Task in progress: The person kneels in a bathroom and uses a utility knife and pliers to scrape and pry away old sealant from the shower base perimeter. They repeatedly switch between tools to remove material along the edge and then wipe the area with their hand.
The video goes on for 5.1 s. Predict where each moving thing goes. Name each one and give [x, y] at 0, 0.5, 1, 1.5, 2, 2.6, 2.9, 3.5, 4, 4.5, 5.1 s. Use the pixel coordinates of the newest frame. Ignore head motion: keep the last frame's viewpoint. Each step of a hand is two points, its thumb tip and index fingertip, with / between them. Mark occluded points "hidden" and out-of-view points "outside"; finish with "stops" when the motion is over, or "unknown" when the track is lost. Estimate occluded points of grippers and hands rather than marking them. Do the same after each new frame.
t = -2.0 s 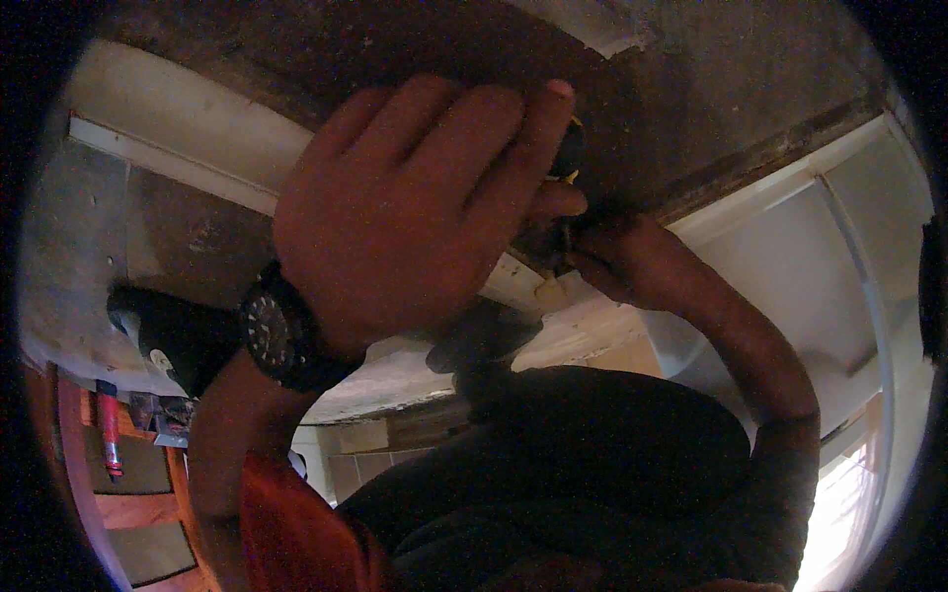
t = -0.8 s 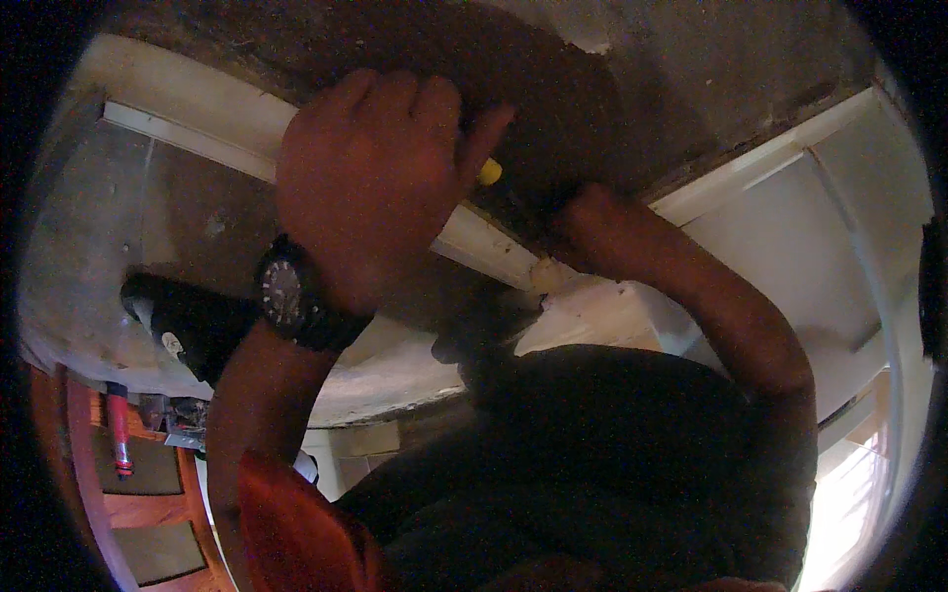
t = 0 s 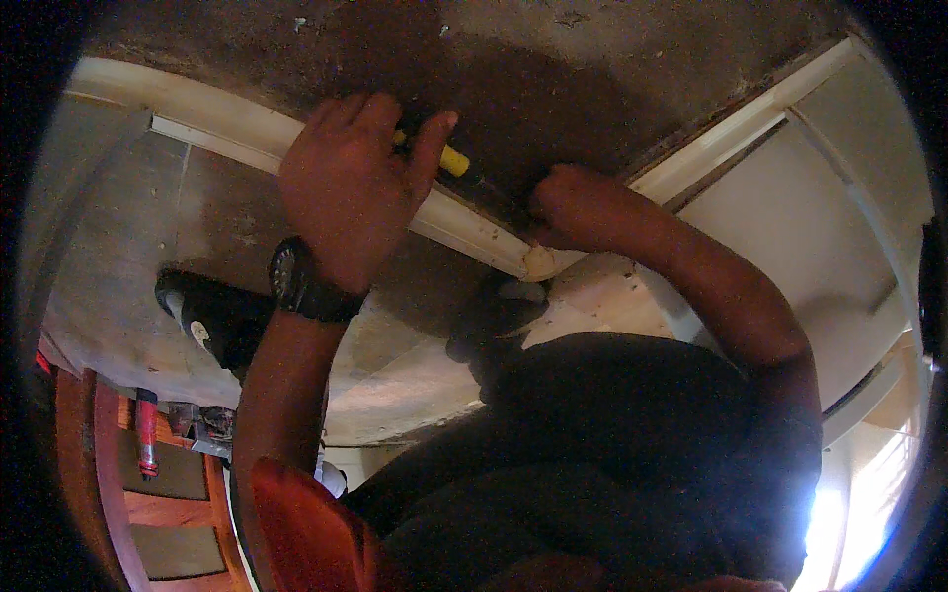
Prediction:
yellow and black screwdriver: [453, 161] [429, 145] [424, 122] [421, 130] [435, 116] [396, 105] [398, 102] [398, 92] [392, 100] [449, 142] [406, 107]
left hand: [447, 118]/[390, 139] [413, 120]/[383, 121] [410, 111]/[381, 88] [419, 110]/[377, 112] [423, 101]/[405, 73] [399, 118]/[389, 98] [405, 114]/[392, 95] [408, 102]/[390, 89] [400, 102]/[384, 89] [437, 88]/[381, 93] [412, 106]/[396, 86]
right hand: [541, 233]/[552, 219] [423, 161]/[440, 118] [425, 142]/[432, 93] [421, 154]/[423, 111] [440, 136]/[445, 98] [408, 128]/[415, 82] [407, 118]/[413, 81] [417, 118]/[413, 74] [404, 122]/[407, 81] [423, 125]/[408, 83] [419, 113]/[412, 78]

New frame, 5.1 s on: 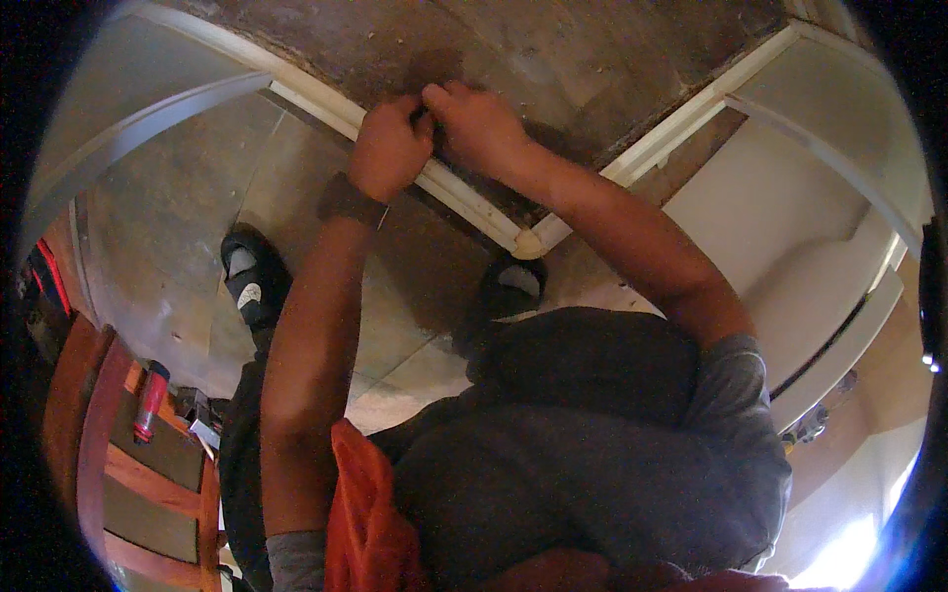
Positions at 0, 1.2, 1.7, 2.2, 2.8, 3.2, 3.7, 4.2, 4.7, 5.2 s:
yellow and black screwdriver: [430, 120] [430, 104] [432, 111] [443, 128] [456, 126] [434, 111] [428, 117] [467, 149] [448, 124] [416, 130]
left hand: [433, 116]/[424, 106] [442, 102]/[419, 104] [444, 110]/[435, 95] [447, 112]/[426, 104] [447, 108]/[424, 113] [441, 114]/[434, 101] [445, 114]/[438, 99] [453, 110]/[437, 106] [439, 111]/[415, 111] [420, 118]/[418, 112]
right hand: [438, 126]/[434, 101] [443, 130]/[435, 98] [447, 123]/[439, 98] [431, 137]/[425, 104] [443, 135]/[429, 94] [448, 116]/[436, 97] [439, 121]/[430, 101] [437, 134]/[428, 103] [430, 149]/[426, 105] [425, 142]/[412, 116]

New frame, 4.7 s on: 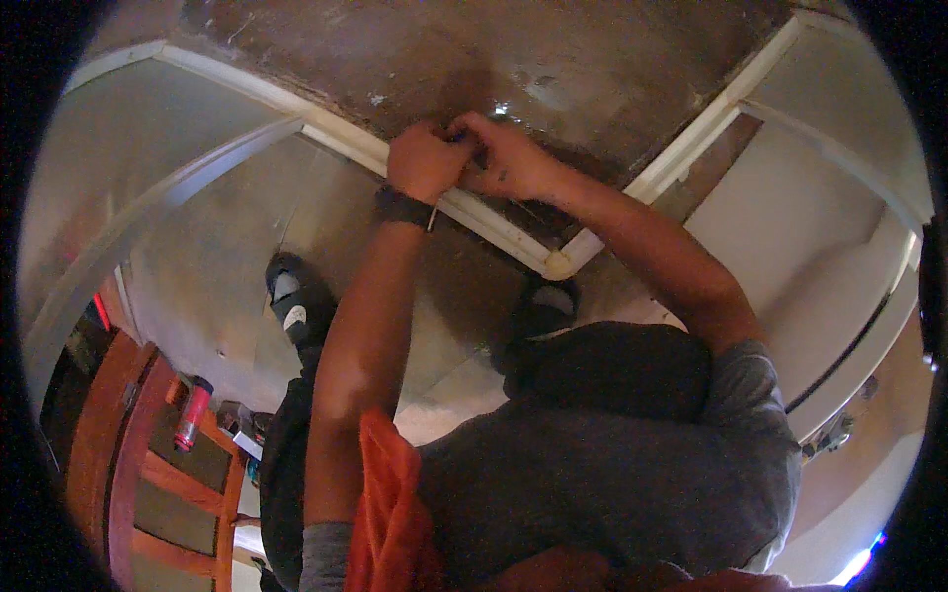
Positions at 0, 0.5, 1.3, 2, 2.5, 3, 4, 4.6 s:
yellow and black screwdriver: [474, 154] [444, 162] [454, 160] [490, 183] [487, 142] [471, 134] hidden [436, 188]
left hand: [465, 142]/[443, 141] [447, 151]/[445, 144] [457, 145]/[441, 141] [454, 164]/[444, 158] [438, 165]/[421, 147] [452, 116]/[449, 103] [455, 185]/[439, 141] [462, 223]/[439, 141]
right hand: [458, 179]/[451, 138] [453, 173]/[439, 149] [467, 170]/[450, 139] [464, 188]/[432, 151] [463, 129]/[446, 101] [452, 162]/[447, 135] [428, 172]/[454, 171] [432, 192]/[457, 181]

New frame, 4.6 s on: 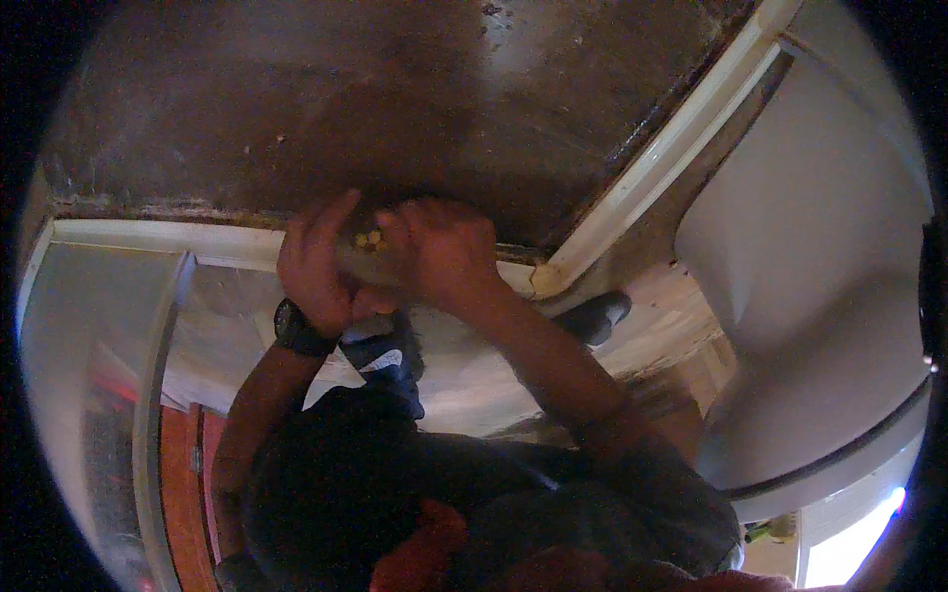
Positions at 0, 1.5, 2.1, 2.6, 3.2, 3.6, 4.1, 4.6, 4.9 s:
yellow and black screwdriver: [370, 240] [650, 152] [657, 198] [659, 228] [646, 170] [637, 153] [641, 159] [638, 162] [625, 143]
left hand: [401, 303]/[345, 195] [393, 223]/[370, 189] [479, 284]/[490, 247] [480, 280]/[496, 249] [489, 279]/[503, 244] stops
right hand: [365, 251]/[394, 215] [722, 170]/[630, 113] [706, 200]/[663, 165] [701, 219]/[675, 193] [640, 155]/[663, 133] [627, 136]/[660, 125] [630, 139]/[669, 129] [628, 141]/[670, 133] [615, 127]/[657, 120]

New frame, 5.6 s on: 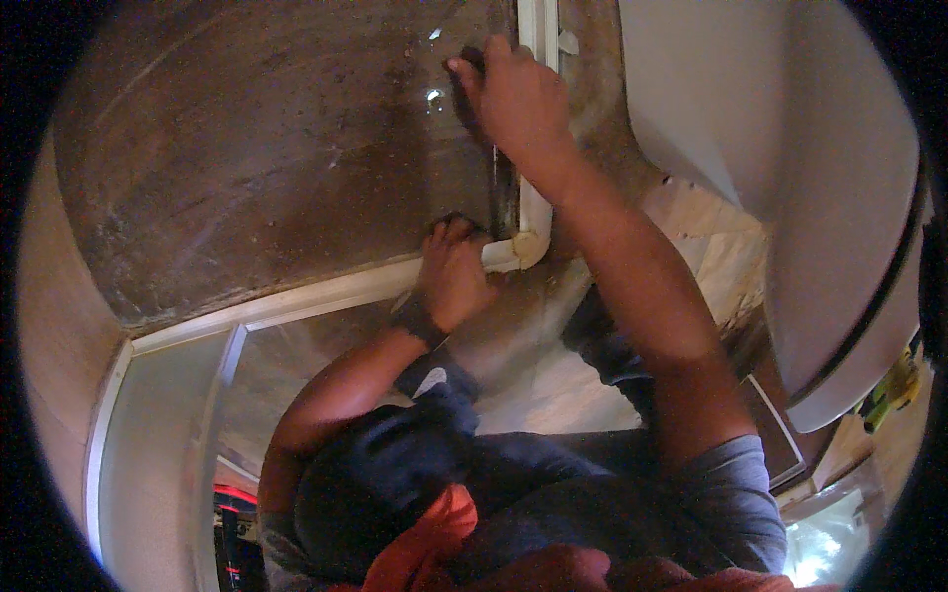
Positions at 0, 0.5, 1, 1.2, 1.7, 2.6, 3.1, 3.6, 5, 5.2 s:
yellow and black screwdriver: [478, 74] [498, 119] [497, 120] [495, 116] [503, 110] [492, 125] [484, 96] [494, 118] [493, 121] [491, 96]
left hand: [494, 275]/[490, 244] [495, 272]/[488, 240] [504, 119]/[495, 107] [504, 119]/[496, 105] [507, 119]/[488, 112] [499, 105]/[499, 99] [509, 115]/[471, 102] [496, 96]/[497, 91] [507, 110]/[497, 101] [510, 115]/[481, 100]
right hand: [455, 66]/[496, 63] [474, 59]/[497, 53] [472, 63]/[496, 57] [475, 62]/[495, 57] [481, 61]/[492, 58] [452, 63]/[486, 56] [478, 67]/[471, 58] [457, 66]/[484, 55] [460, 62]/[484, 51] [466, 63]/[482, 50]

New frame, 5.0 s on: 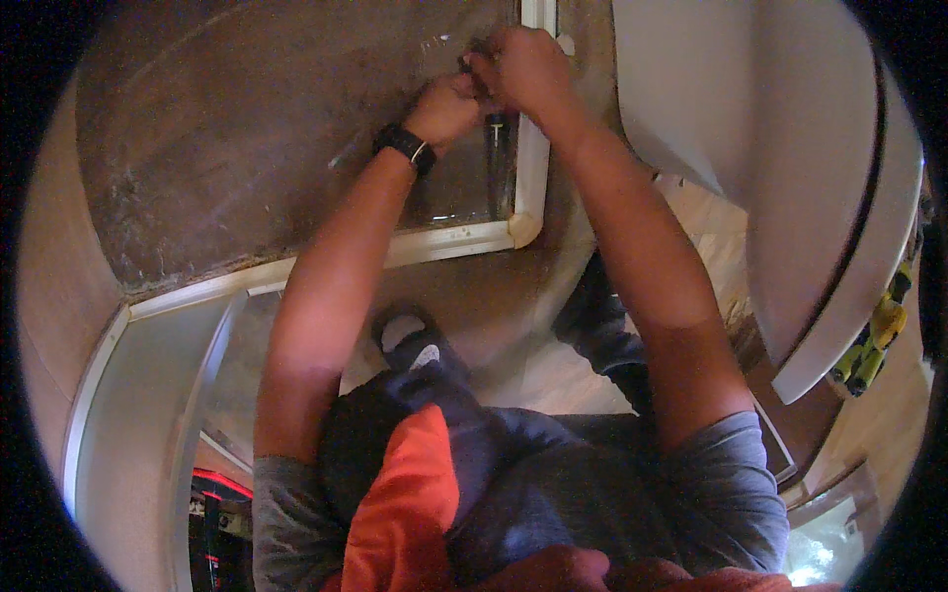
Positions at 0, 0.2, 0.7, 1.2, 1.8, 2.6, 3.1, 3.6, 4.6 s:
yellow and black screwdriver: [495, 112] [494, 91] [502, 96] [494, 97] [495, 103] [492, 104] [499, 98] [501, 95] [504, 88]
left hand: [509, 103]/[500, 96] [511, 108]/[485, 94] [514, 102]/[505, 89] [510, 109]/[486, 89] [496, 84]/[512, 72] [494, 82]/[496, 71] [492, 56]/[515, 58] [519, 73]/[507, 54] [521, 68]/[506, 57]
right hand: [468, 58]/[491, 50] [474, 59]/[489, 49] [484, 57]/[508, 49] [478, 60]/[492, 52] [469, 55]/[494, 50] [463, 58]/[492, 56] [464, 39]/[493, 47] [473, 43]/[504, 48] [472, 50]/[506, 55]

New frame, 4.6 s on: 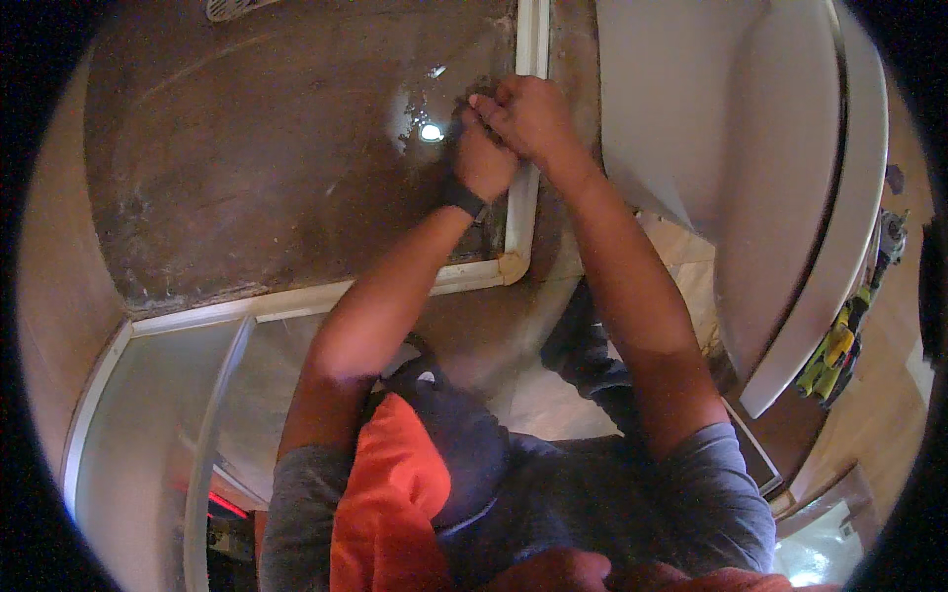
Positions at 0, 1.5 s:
left hand: [515, 117]/[502, 105] [503, 136]/[489, 125]

